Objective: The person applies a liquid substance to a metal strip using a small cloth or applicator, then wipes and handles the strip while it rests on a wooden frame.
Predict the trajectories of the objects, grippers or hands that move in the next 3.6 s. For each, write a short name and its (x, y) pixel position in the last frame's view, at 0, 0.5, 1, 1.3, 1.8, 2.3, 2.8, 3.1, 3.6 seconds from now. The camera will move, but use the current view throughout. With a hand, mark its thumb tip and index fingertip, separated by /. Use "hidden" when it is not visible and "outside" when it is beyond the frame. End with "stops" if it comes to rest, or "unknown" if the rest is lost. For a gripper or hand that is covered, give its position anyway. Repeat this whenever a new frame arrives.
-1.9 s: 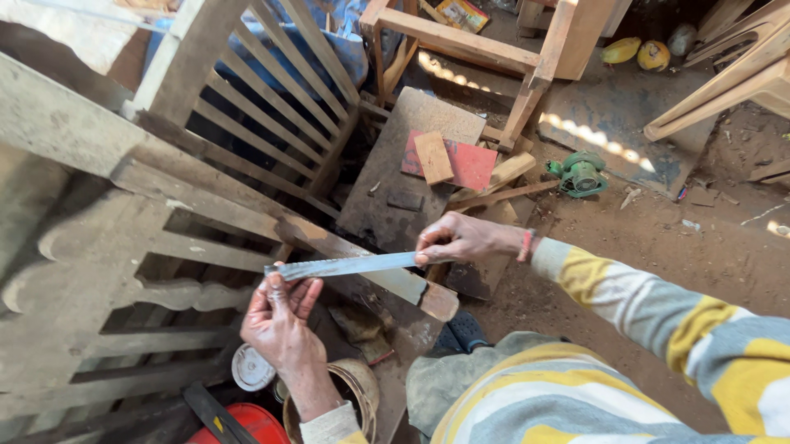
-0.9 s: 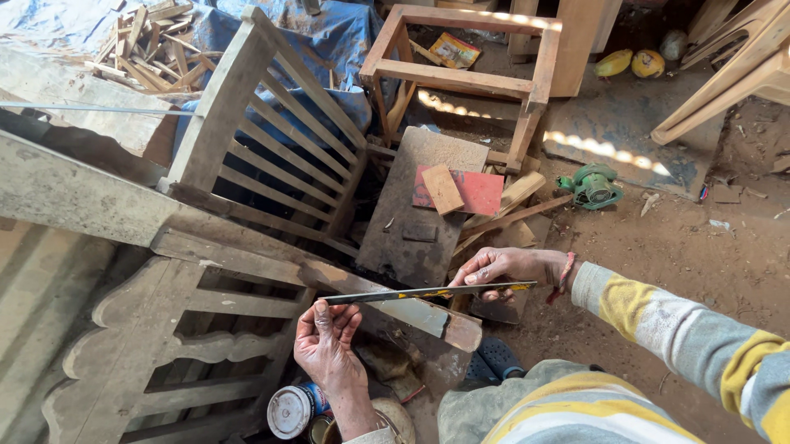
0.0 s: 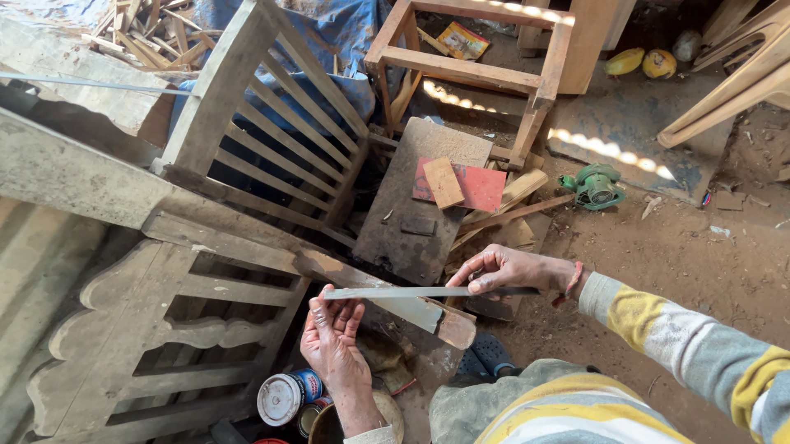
long steel blade with yellow paint on one side: (430, 292) (427, 297) (445, 311) (441, 318) (453, 318) (452, 319) (450, 321) (453, 319) (458, 318)
left hand: (317, 302)/(329, 289) (333, 295)/(335, 285) (361, 303)/(363, 299) (362, 312)/(365, 305) (386, 308)/(388, 294) (398, 311)/(396, 301) (397, 309)/(394, 303) (400, 304)/(394, 299) (404, 306)/(398, 298)
right hand: (472, 291)/(451, 290) (465, 306)/(450, 297) (477, 319)/(449, 298) (469, 325)/(443, 304) stops

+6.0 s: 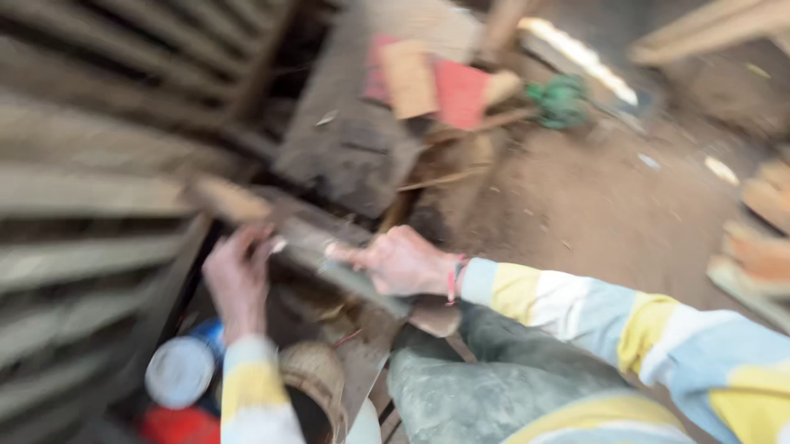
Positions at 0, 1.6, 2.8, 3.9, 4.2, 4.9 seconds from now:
long steel blade with yellow paint on one side: (346, 255) (392, 279) (336, 282) (427, 301) (397, 314) (470, 328)
left hand: (268, 239)/(271, 234) (306, 266)/(321, 267) (259, 259)/(260, 247) (339, 298)/(348, 283) (295, 295)/(322, 299) (385, 310)/(387, 304)
right hand: (385, 277)/(341, 255) (438, 309)/(391, 280) (370, 292)/(335, 274) (462, 325)/(423, 298) (435, 332)/(396, 311) (510, 349)/(470, 320)

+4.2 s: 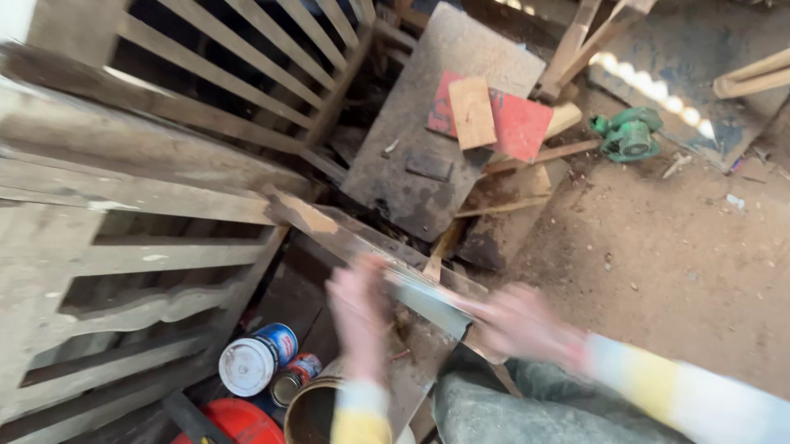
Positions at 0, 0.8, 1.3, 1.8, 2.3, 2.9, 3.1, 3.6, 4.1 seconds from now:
long steel blade with yellow paint on one side: (457, 302) (532, 327) (519, 326) (482, 284) (526, 259) (506, 291) (511, 290) (510, 293) (434, 267)
left hand: (365, 267)/(387, 276) (446, 295)/(450, 290) (424, 289)/(438, 283) (412, 258)/(392, 234) (468, 296)/(405, 272) (429, 285)/(404, 262) (430, 267)/(427, 246) (436, 269)/(431, 259) (361, 244)/(364, 240)
right hand: (491, 327)/(455, 300) (571, 357)/(530, 321) (550, 356)/(511, 316) (506, 297)/(470, 268) (549, 282)/(528, 247) (534, 309)/(505, 282) (531, 310)/(503, 280) (537, 310)/(503, 283) (464, 286)/(431, 263)

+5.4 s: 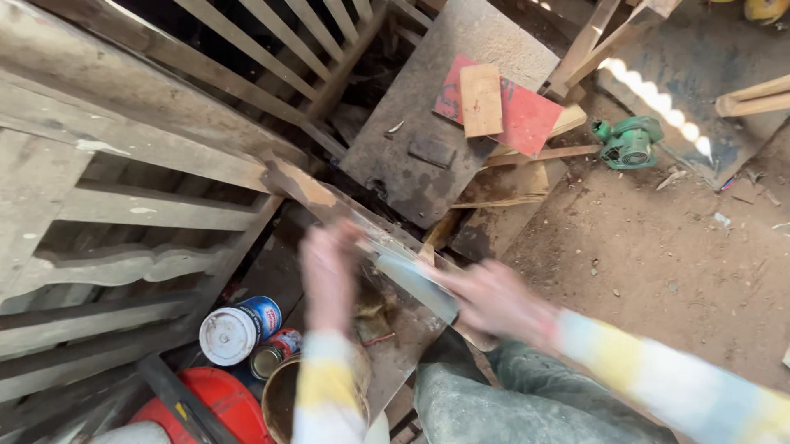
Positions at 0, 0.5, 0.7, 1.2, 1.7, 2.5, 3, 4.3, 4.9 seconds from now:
long steel blade with yellow paint on one side: (430, 273) (394, 261) (519, 337) (425, 231) (450, 261) (447, 269) (448, 231) (462, 275) (465, 192)
left hand: (349, 227)/(361, 237) (328, 227)/(336, 228) (421, 279)/(425, 274) (319, 186)/(287, 150) (329, 225)/(316, 211) (323, 232)/(318, 208) (409, 219)/(406, 202) (497, 253)/(490, 254) (440, 192)/(439, 186)
right hand: (469, 298)/(434, 271) (442, 288)/(406, 263) (551, 357)/(516, 322) (437, 248)/(410, 219) (504, 266)/(442, 264) (492, 294)/(454, 251) (493, 269)/(467, 221) (507, 279)/(471, 221) (511, 244)/(515, 169)

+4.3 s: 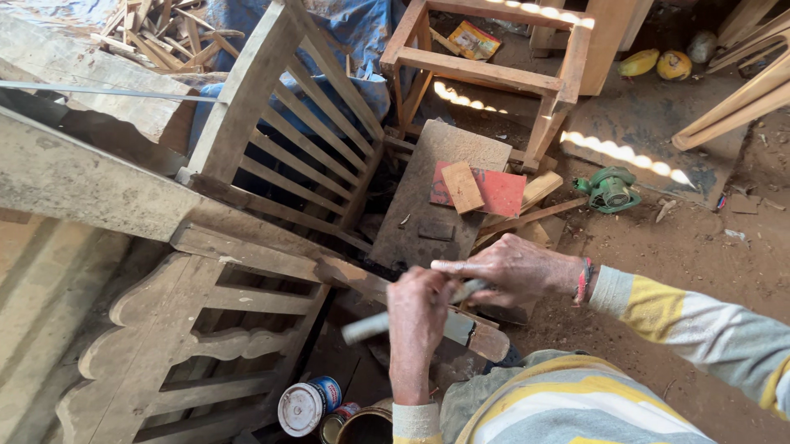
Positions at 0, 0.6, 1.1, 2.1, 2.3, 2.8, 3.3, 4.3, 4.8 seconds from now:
long steel blade with yellow paint on one side: (438, 300) (424, 242) (426, 250) (411, 248) (414, 251) (412, 250) (414, 250) (427, 256) (412, 263)
left hand: (455, 279)/(453, 282) (409, 245)/(411, 243) (403, 245)/(406, 248) (395, 254)/(393, 230) (399, 254)/(398, 237) (399, 251)/(401, 253) (404, 251)/(405, 252) (358, 246)/(351, 230) (346, 255)/(340, 242)
right hand: (473, 301)/(435, 261) (457, 268)/(446, 222) (465, 269)/(467, 264) (455, 258)/(443, 253) (453, 261)/(445, 251) (450, 256)/(443, 251) (444, 254)/(434, 255) (474, 264)/(460, 261) (466, 289)/(450, 268)

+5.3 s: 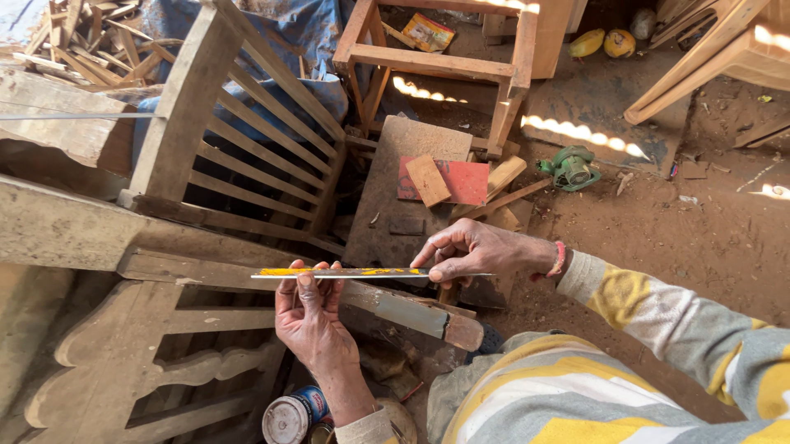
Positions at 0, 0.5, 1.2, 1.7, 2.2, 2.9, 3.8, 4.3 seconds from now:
left hand: (304, 276)/(300, 265) (356, 260)/(334, 247) (353, 255)/(332, 239) (356, 254)/(338, 241) (359, 253)/(343, 241) (366, 256)/(349, 242) (363, 257)/(349, 241) (350, 260)/(336, 242)
right hand: (433, 275)/(416, 273) (432, 263)/(426, 278) (439, 278)/(426, 282) (443, 282)/(430, 287) (442, 284)/(431, 289) (445, 291)/(435, 296) (449, 299)/(443, 304) (449, 294)/(439, 298)

